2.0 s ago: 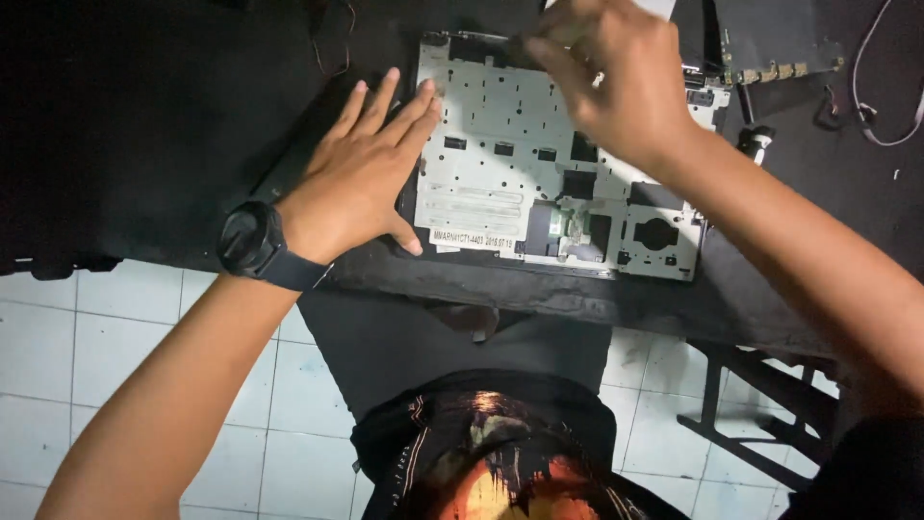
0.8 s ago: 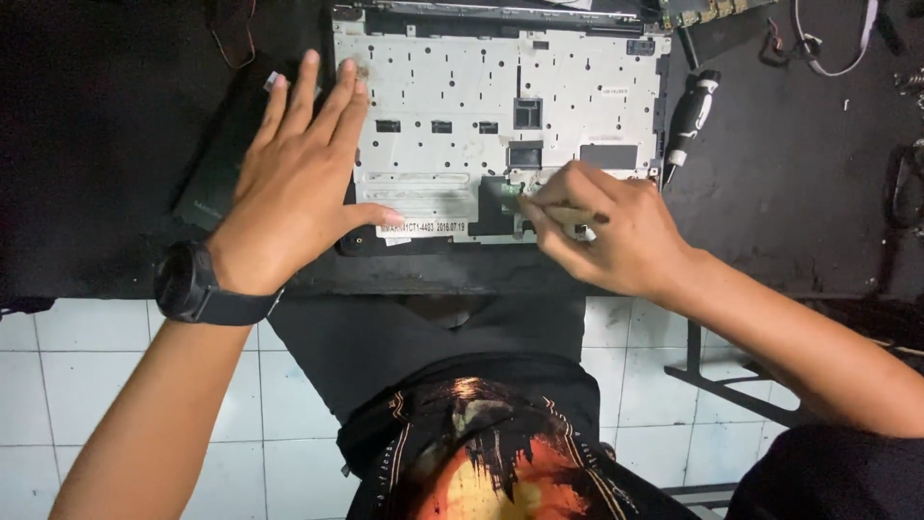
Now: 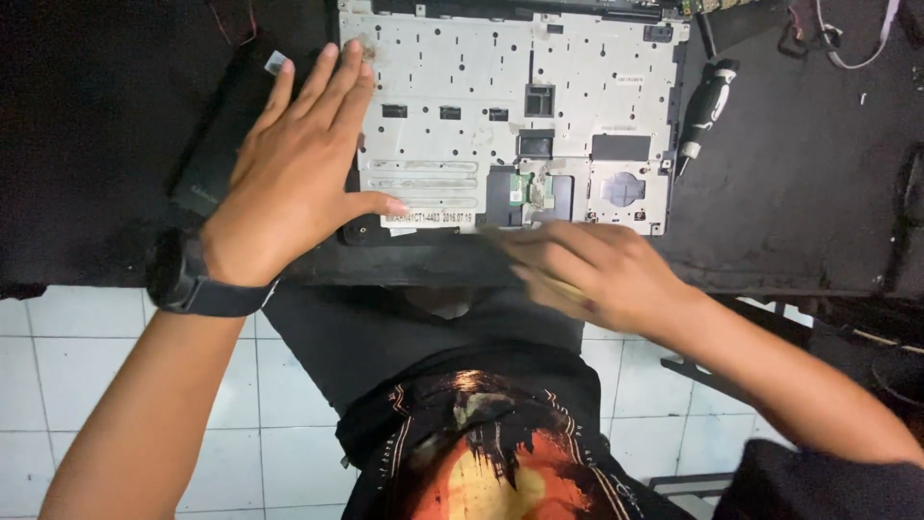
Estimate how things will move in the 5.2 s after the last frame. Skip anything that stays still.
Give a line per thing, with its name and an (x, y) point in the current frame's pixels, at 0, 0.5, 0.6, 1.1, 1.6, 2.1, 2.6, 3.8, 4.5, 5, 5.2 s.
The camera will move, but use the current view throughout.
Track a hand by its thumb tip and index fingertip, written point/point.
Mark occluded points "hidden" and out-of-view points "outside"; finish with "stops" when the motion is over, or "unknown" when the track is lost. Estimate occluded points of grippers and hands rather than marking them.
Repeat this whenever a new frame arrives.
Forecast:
wooden-handled paintbrush: (534, 270) (743, 254) (794, 224) (758, 233) (585, 184) (658, 185) (664, 191) (869, 135) stops
green laptop motherboard with black backing: (729, 4) hidden hidden hidden hidden hidden hidden outside outside (658, 19) (631, 81)
left hand: (399, 212)/(370, 67) (409, 207)/(380, 55) (411, 208)/(376, 67) (408, 209)/(379, 62) (407, 213)/(371, 59) (407, 211)/(375, 59) (410, 210)/(375, 59) (505, 163)/(493, 76) (502, 158)/(488, 77) (509, 157)/(483, 87) (510, 158)/(482, 91)
right hand: (520, 274)/(526, 257) (713, 252)/(711, 254) (760, 212)/(764, 221) (719, 223)/(713, 240) (551, 190)/(563, 192) (611, 184)/(604, 205) (629, 182)/(617, 207) outside outside (688, 90)/(671, 69) (650, 130)/(631, 116)

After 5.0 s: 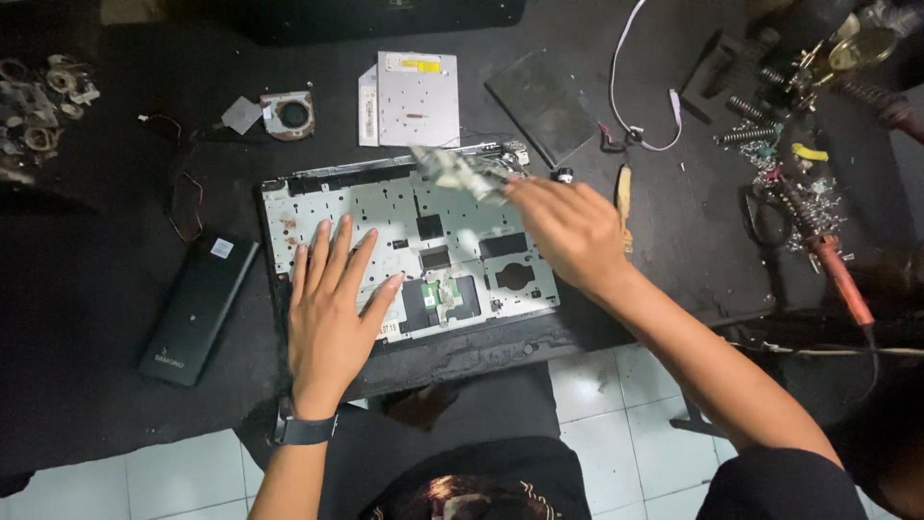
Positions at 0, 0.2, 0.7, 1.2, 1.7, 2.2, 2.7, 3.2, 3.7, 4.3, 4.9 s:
green laptop motherboard with black backing: (465, 173) (463, 212) (474, 215) (475, 211) (471, 210) (494, 214) (500, 214) (496, 212) (475, 212) (478, 196) (473, 198)
left hand: (403, 278)/(376, 232) (404, 278)/(375, 235) (439, 251)/(410, 209) (445, 249)/(411, 207) (444, 248)/(414, 207) (499, 184)/(501, 151) (497, 184)/(499, 153) (494, 181)/(495, 148) (435, 261)/(395, 217) (450, 245)/(414, 202) (448, 244)/(414, 194)
right hand: (525, 202)/(504, 193) (509, 234)/(490, 228) (507, 162)/(523, 157) (509, 161)/(513, 155) (516, 176)/(510, 164) (531, 192)/(511, 165) (539, 188)/(511, 162) (536, 193)/(510, 161) (546, 213)/(552, 201) (530, 211)/(546, 198) (535, 207)/(543, 184)

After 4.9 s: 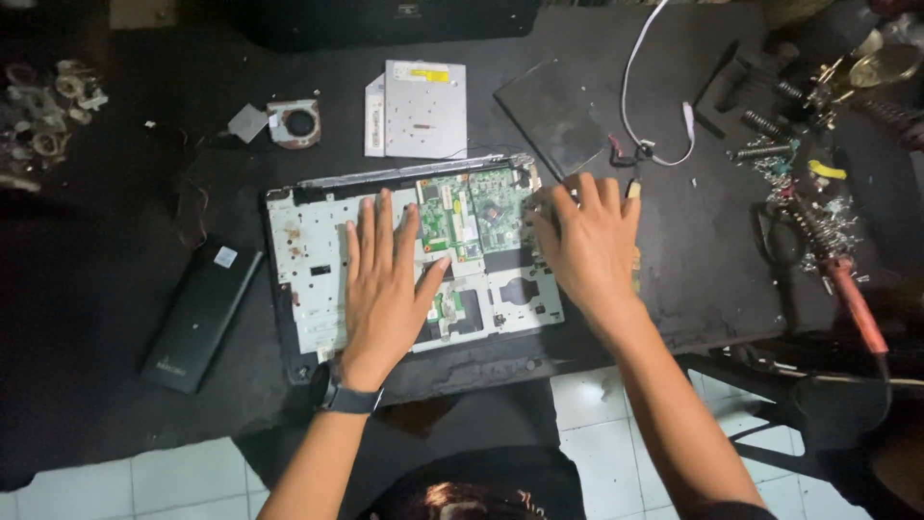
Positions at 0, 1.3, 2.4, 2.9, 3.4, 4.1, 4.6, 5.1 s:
black and white screwdriver: (572, 188) hidden (583, 147) (457, 89) (456, 96) (596, 266) (680, 439) (658, 457)
left hand: (450, 259)/(417, 207) (447, 260)/(409, 208) (442, 254)/(403, 203) (435, 253)/(397, 201) (438, 254)/(396, 201) (482, 359)/(461, 337) (482, 390)/(462, 383) (487, 398)/(480, 387)
right hand: (539, 222)/(549, 200) (511, 208)/(521, 174) (575, 155)/(602, 104) (433, 103)/(483, 48) (433, 109)/(484, 55) (565, 303)/(658, 205) (632, 432)/(702, 498) (577, 447)/(595, 400)

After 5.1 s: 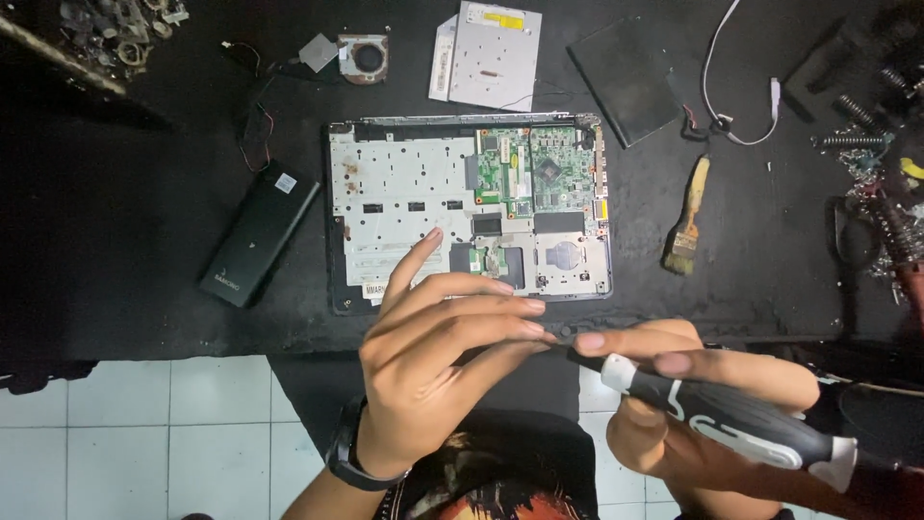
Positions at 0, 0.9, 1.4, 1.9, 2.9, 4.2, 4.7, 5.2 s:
black and white screwdriver: (715, 415) (698, 387) (678, 343) (694, 89) (652, 84) (639, 86) (641, 83) (646, 86)
left hand: (542, 335)/(538, 322) (541, 316)/(558, 302) (575, 298)/(584, 284) (537, 248)/(541, 182) (544, 246)/(539, 181) stops
right hand: (630, 394)/(655, 352) (627, 368)/(621, 345) (717, 348)/(611, 311) (650, 106)/(762, 43) (620, 111)/(689, 49) (615, 105)/(663, 46) (603, 115)/(669, 43) (611, 112)/(681, 45)

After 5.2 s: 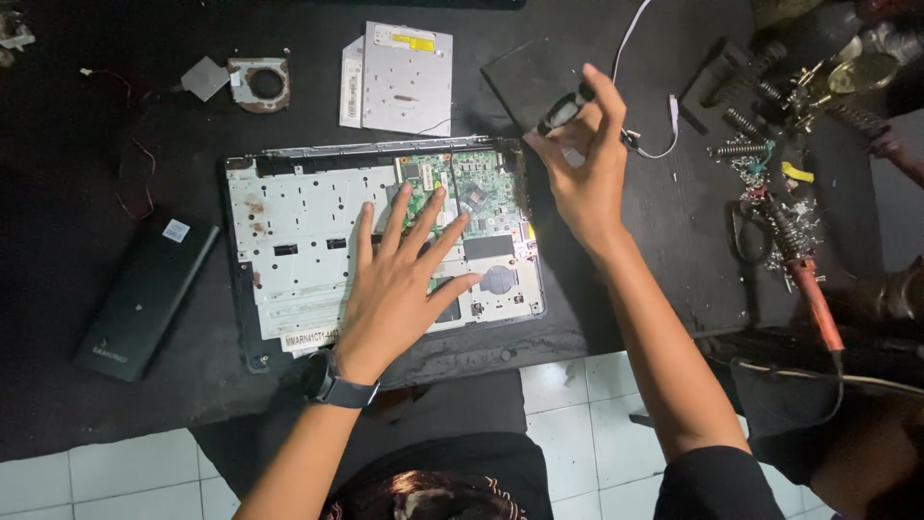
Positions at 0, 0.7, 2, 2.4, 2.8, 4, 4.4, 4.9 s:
black and white screwdriver: (562, 111) (555, 113) (556, 116) (553, 113) (552, 112) (487, 34) (420, 6) (429, 24)
left hand: (480, 282)/(467, 214) (482, 281)/(470, 211) (479, 278)/(469, 212) (478, 277)/(468, 213) (476, 277)/(468, 212) (469, 276)/(461, 216) (466, 275)/(455, 223) (462, 269)/(452, 219)
right hand: (531, 135)/(589, 74) (519, 134)/(573, 74) (534, 141)/(573, 81) (530, 135)/(567, 75) (531, 139)/(570, 71) (459, 54)/outside (392, 25)/outside (396, 45)/outside

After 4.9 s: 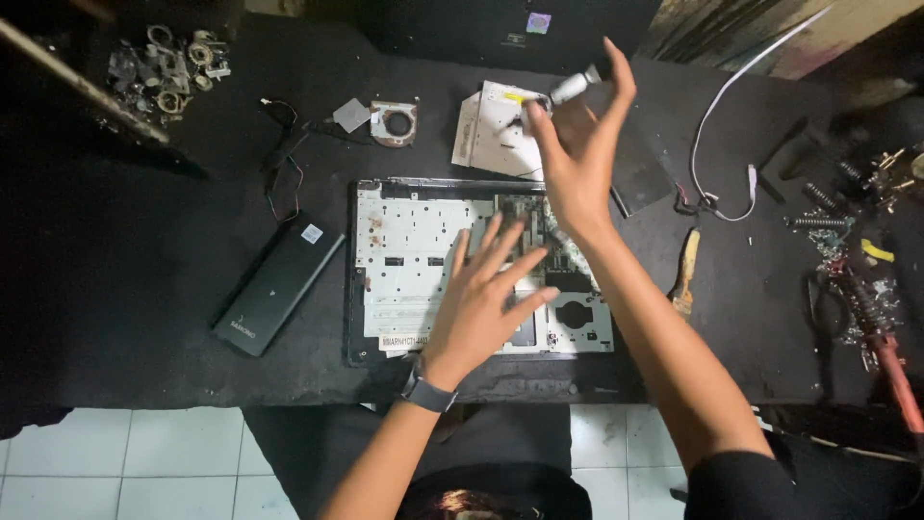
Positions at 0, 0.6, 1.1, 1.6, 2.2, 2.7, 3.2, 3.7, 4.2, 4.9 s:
black and white screwdriver: (566, 91) (592, 233) (560, 257) (598, 159) (555, 162) (571, 160) (562, 202) (565, 219) (565, 220) (549, 152)
left hand: (555, 296)/(548, 251) (522, 265)/(516, 258) (519, 271)/(519, 268) (538, 286)/(521, 256) (543, 285)/(515, 250) (517, 258)/(504, 229) (500, 259)/(495, 250) (505, 255)/(501, 251) (503, 258)/(497, 252) (538, 283)/(511, 239)
right hand: (534, 104)/(604, 47) (564, 246)/(641, 199) (536, 272)/(588, 227) (552, 176)/(641, 125) (529, 176)/(582, 131) (536, 174)/(607, 124) (528, 217)/(597, 156) (537, 236)/(603, 183) (532, 240)/(606, 178) (526, 172)/(577, 128)

